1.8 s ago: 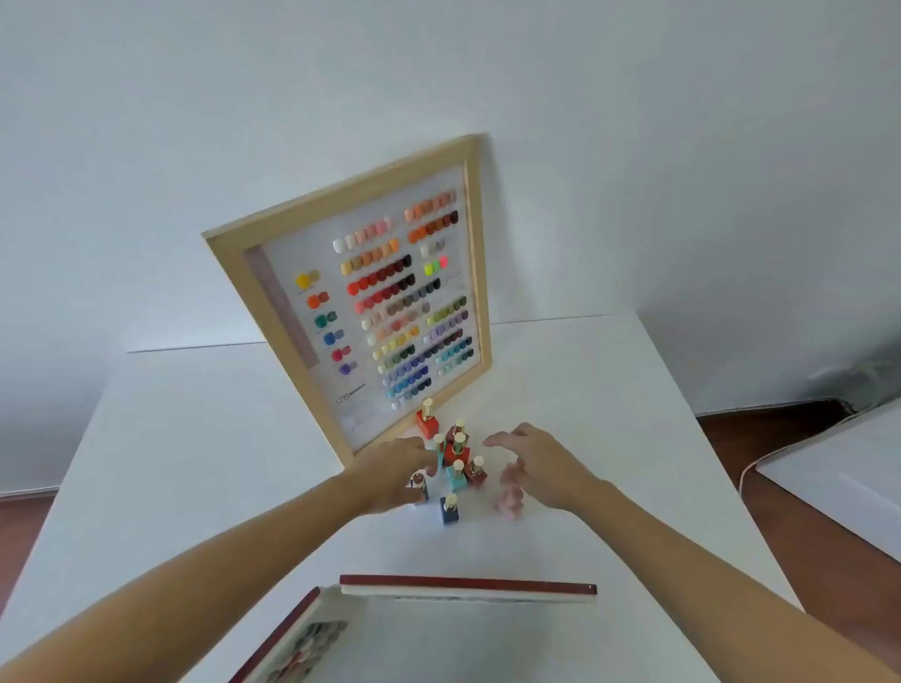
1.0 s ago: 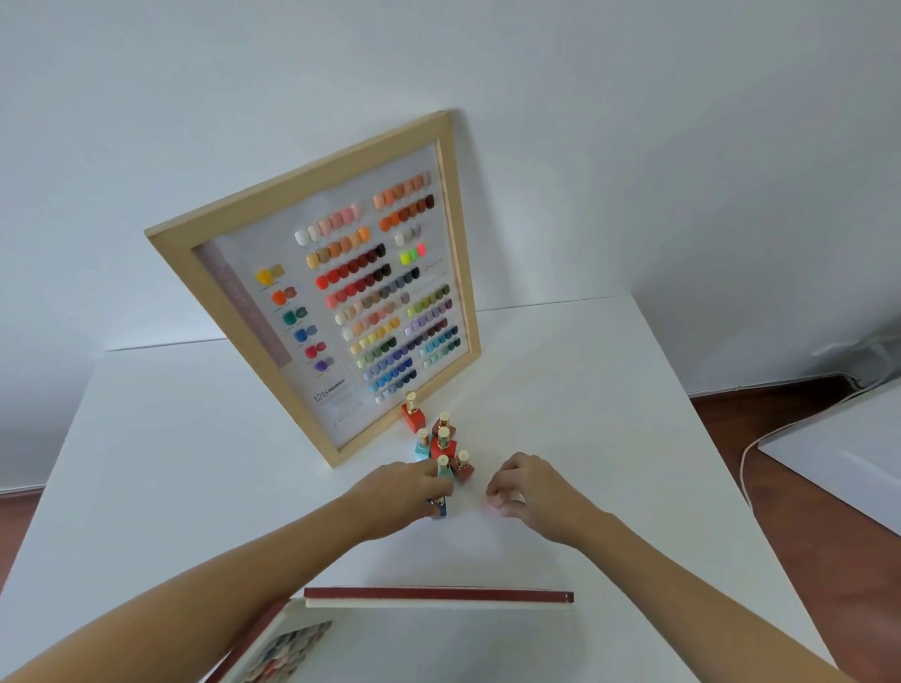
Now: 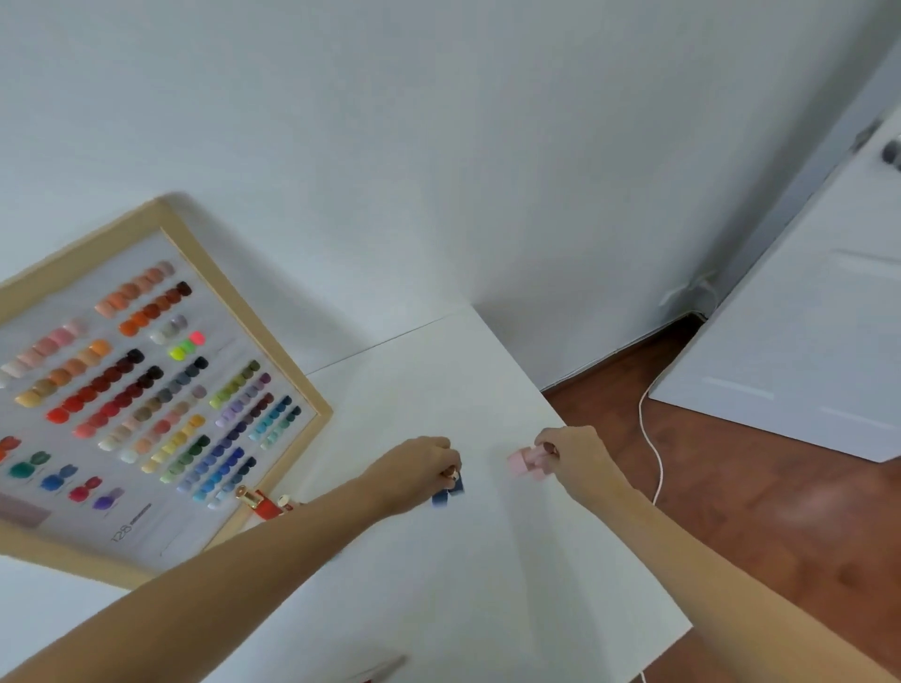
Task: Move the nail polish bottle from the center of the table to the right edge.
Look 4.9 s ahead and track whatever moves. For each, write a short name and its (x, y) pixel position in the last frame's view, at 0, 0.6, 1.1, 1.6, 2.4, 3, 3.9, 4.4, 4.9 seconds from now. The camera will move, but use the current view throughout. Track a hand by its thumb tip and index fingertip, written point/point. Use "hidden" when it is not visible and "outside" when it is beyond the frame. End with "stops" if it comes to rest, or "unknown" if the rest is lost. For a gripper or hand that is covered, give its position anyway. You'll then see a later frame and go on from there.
pair of blue nail polish bottles: (448, 489) (523, 441) (525, 429) stops
pair of pink nail polish bottles: (529, 462) (548, 436) (550, 435) (552, 434) stops
red nail polish bottle: (262, 506) (262, 506) (262, 506) (262, 506) (267, 511) (266, 519) (352, 463) (522, 466) (528, 459)
red nail polish bottle: (294, 528) (294, 528) (294, 528) (294, 528) (294, 528) (294, 529) (416, 486) (573, 499) (559, 471)
teal nail polish bottle: (266, 542) (266, 542) (266, 542) (266, 542) (266, 542) (270, 541) (361, 486) (535, 489) (538, 473)
dark rose nail polish bottle: (297, 509) (297, 509) (297, 509) (297, 509) (297, 509) (302, 512) (422, 469) (584, 485) (569, 459)
left hand: (446, 470)/(449, 475) (518, 426)/(518, 428) (525, 431)/(529, 403) (389, 420)/(392, 387) (274, 537)/(273, 509) (266, 520)/(274, 505) (357, 468)/(361, 461) (538, 470)/(540, 460) (542, 457)/(550, 447)
right hand: (547, 460)/(550, 462) (565, 429)/(566, 434) (556, 418)/(561, 417) (482, 440)/(478, 416) (289, 528)/(286, 494) (287, 521)/(278, 510) (427, 479)/(420, 465) (587, 489)/(578, 473) (569, 456)/(562, 442)

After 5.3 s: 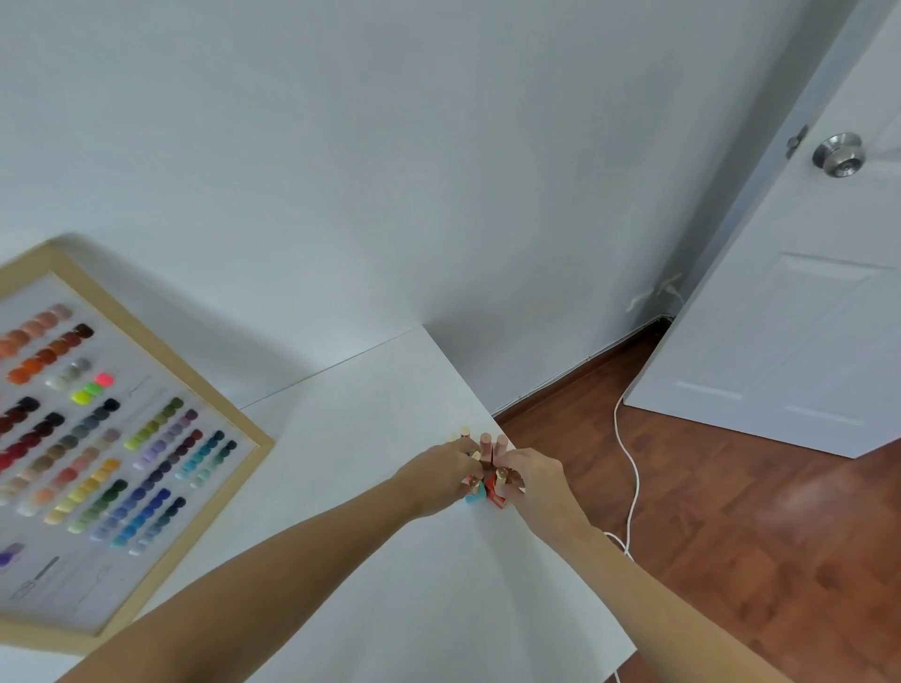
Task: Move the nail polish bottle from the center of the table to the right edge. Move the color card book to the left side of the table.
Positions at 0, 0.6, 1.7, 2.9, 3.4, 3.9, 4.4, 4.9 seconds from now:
teal nail polish bottle: (233, 602) (233, 602) (237, 605) (450, 532) (485, 508) (481, 509) hidden hidden
dark rose nail polish bottle: (255, 587) (255, 587) (258, 589) (499, 530) (518, 506) (514, 503) hidden hidden
left hand: (476, 478)/(486, 468) (355, 488)/(368, 465) (219, 592)/(225, 574) (449, 519)/(444, 509) (490, 491)/(472, 496) (491, 493)/(467, 488) (345, 489)/(347, 465) outside
right hand: (501, 480)/(489, 462) (443, 492)/(428, 476) (247, 594)/(235, 569) (500, 522)/(504, 521) (521, 501)/(522, 494) (516, 493)/(514, 475) (431, 515)/(423, 509) outside

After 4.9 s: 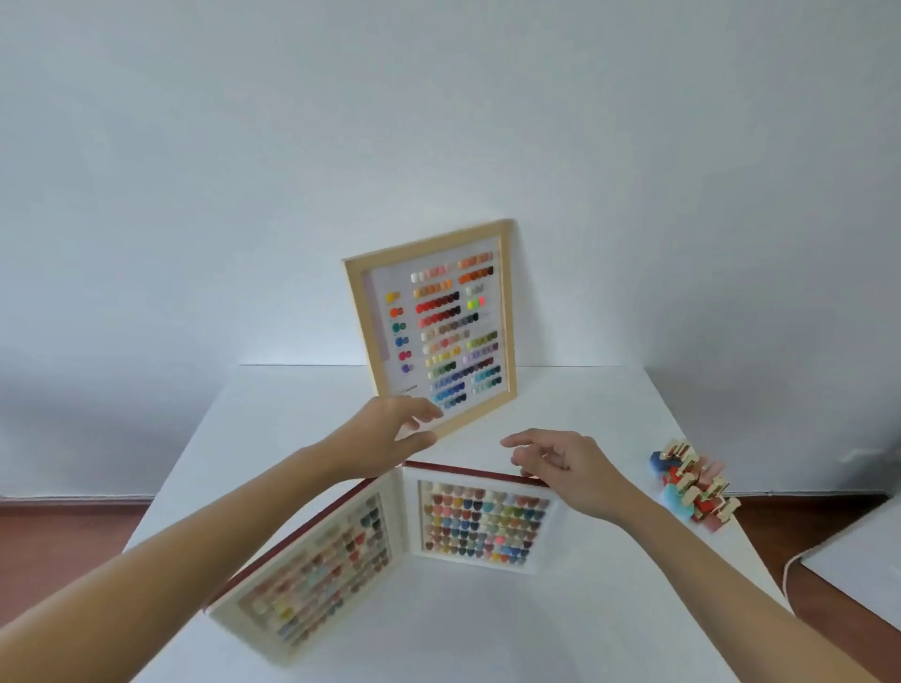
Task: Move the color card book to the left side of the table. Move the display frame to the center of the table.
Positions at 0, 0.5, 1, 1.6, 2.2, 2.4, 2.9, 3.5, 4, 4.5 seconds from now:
red-covered color card book: (401, 524) (415, 520) (387, 520) (241, 474) (203, 443) (199, 441) (183, 442) stops
left hand: (435, 432)/(441, 412) (326, 531)/(363, 483) (281, 543)/(317, 490) (80, 490)/(126, 434) (63, 447)/(93, 396) (67, 446)/(93, 394) (79, 436)/(91, 391) (322, 377)/(309, 332) (394, 370)/(373, 311) (377, 361)/(362, 304)
right hand: (515, 450)/(502, 443) (499, 502)/(470, 467) (479, 483)/(444, 451) (294, 419)/(262, 394) (238, 381)/(207, 361) (234, 378)/(204, 359) (226, 378)/(204, 353) (422, 352)/(406, 318) (510, 354)/(508, 314) (500, 331)/(510, 278)

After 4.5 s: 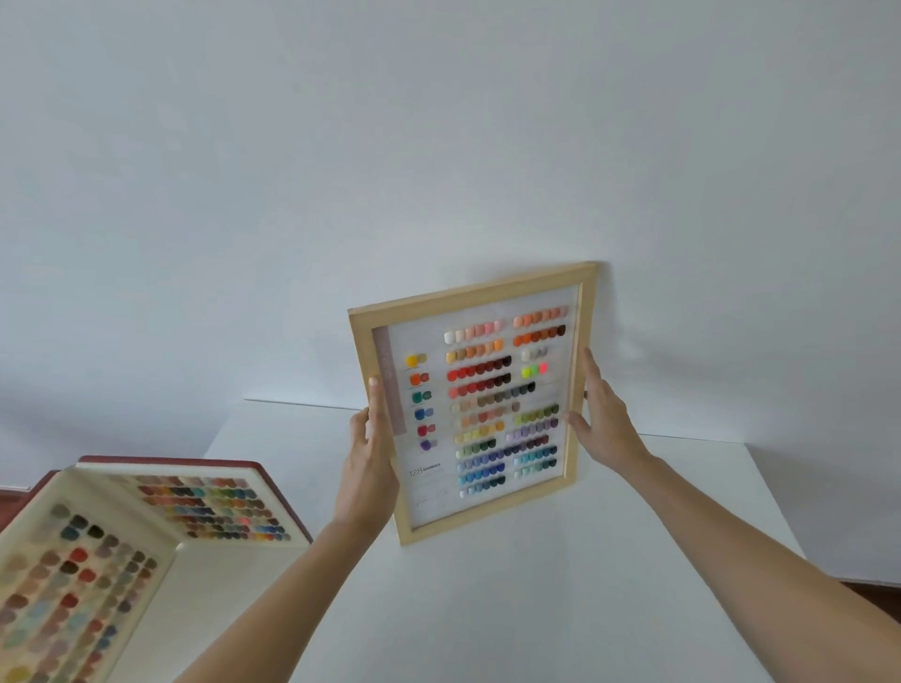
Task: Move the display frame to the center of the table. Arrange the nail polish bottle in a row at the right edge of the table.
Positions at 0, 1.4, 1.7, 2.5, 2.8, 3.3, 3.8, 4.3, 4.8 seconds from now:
pair of blue nail polish bottles: (785, 612) (785, 612) (785, 612) (785, 612) (785, 612) (810, 608) (788, 604) (743, 478) (722, 426)
pair of pink nail polish bottles: (865, 658) (865, 658) (865, 658) (865, 658) (865, 658) (869, 650) (858, 635) (790, 483) (758, 441)
wooden nail color display frame: (481, 404) (490, 367) (475, 363) stops
left hand: (393, 450)/(374, 382) (395, 375)/(388, 311) (411, 387)/(419, 322) (756, 606)/(759, 548) (789, 600)/(792, 557) (836, 612)/(832, 591) (795, 577)/(786, 586) (729, 467)/(741, 480) (710, 430)/(718, 431)
right hand: (563, 411)/(585, 343) (576, 400)/(602, 334) (611, 424)/(637, 353) outside outside/(900, 629) (869, 637)/(858, 619) (856, 617)/(847, 613) (799, 475)/(798, 477) (774, 433)/(768, 442)

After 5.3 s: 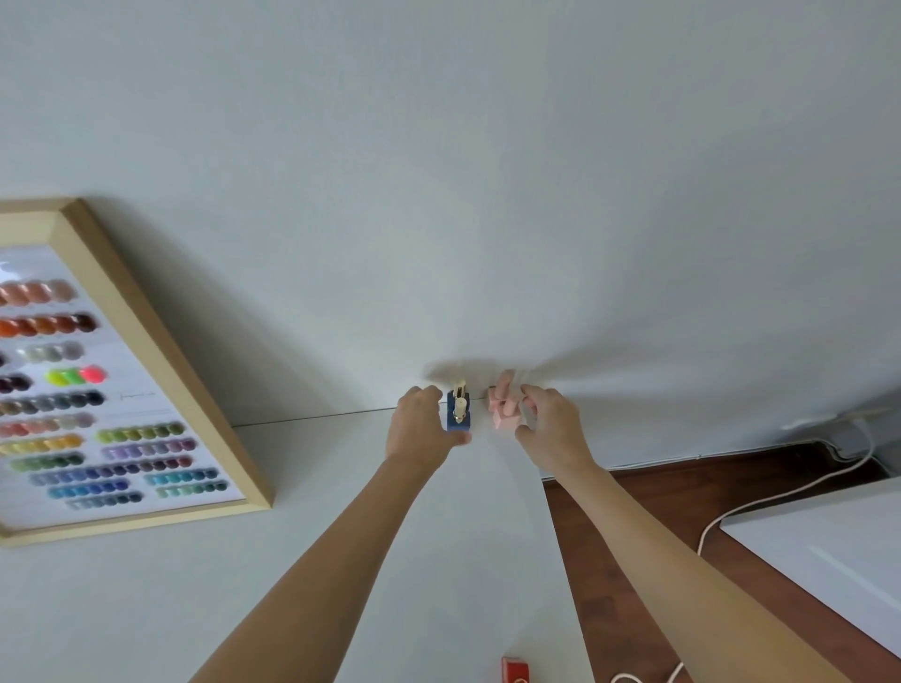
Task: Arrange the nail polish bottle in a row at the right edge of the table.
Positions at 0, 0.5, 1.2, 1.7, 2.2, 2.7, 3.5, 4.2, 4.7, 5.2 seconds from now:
pair of blue nail polish bottles: (459, 410) (467, 402) (478, 399) stops
teal nail polish bottle: outside outside outside outside outside outside (442, 643) (403, 461) (415, 442) (413, 431)
teal nail polish bottle: outside outside outside outside outside outside (436, 671) (399, 477) (412, 454) (410, 445)
dark rose nail polish bottle: outside outside outside outside outside outside (580, 637) (462, 445) (453, 427) (450, 424)
dark rose nail polish bottle: outside outside outside outside outside outside (595, 667) (476, 462) (463, 445) (448, 444)
left hand: (467, 437)/(441, 406) (456, 427)/(457, 432) (467, 447)/(450, 419) (481, 656)/(488, 609) outside outside (419, 676)/(433, 662) (387, 464)/(397, 457) (395, 440)/(413, 430) (408, 448)/(415, 390)
right hand: (530, 426)/(519, 411) (522, 415)/(508, 422) (530, 445)/(546, 444) (580, 643)/(567, 602) outside outside (614, 656)/(591, 653) (487, 453)/(471, 435) (479, 428)/(459, 407) (448, 436)/(451, 411)

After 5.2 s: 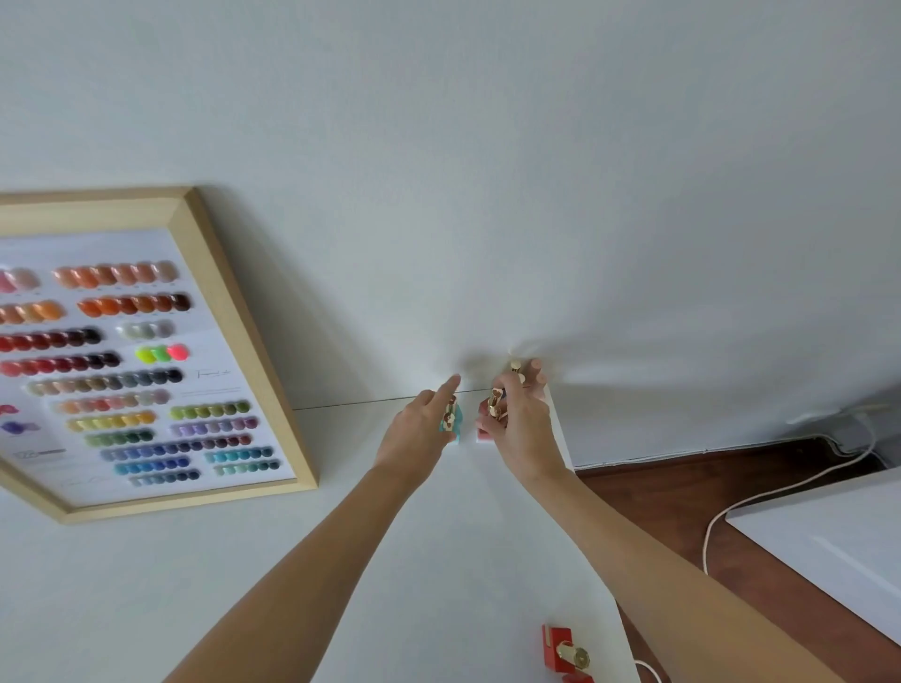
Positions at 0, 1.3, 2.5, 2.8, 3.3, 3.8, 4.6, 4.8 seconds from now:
red nail polish bottle: (560, 648) (560, 648) (560, 648) (559, 656) (496, 574) (433, 442) (437, 411) (438, 411)
red nail polish bottle: (579, 679) (579, 679) (579, 679) outside (567, 650) (493, 492) (448, 433) (449, 432)
teal nail polish bottle: (453, 415) (467, 393) stops
teal nail polish bottle: (450, 428) (471, 406) stops
dark rose nail polish bottle: (490, 408) (490, 388) stops
dark rose nail polish bottle: (489, 427) (494, 401) stops
left hand: (449, 431)/(455, 377) (487, 416)/(465, 411) (557, 651)/(584, 617) (565, 651)/(584, 632) (493, 573)/(498, 566) (434, 436)/(430, 427) (413, 420)/(433, 398) (445, 456)/(430, 404)
right hand: (488, 419)/(492, 396) (501, 414)/(530, 390) (640, 636)/(608, 634) outside (587, 666)/(594, 663) (500, 487)/(504, 475) (457, 423)/(446, 407) (482, 441)/(483, 414)

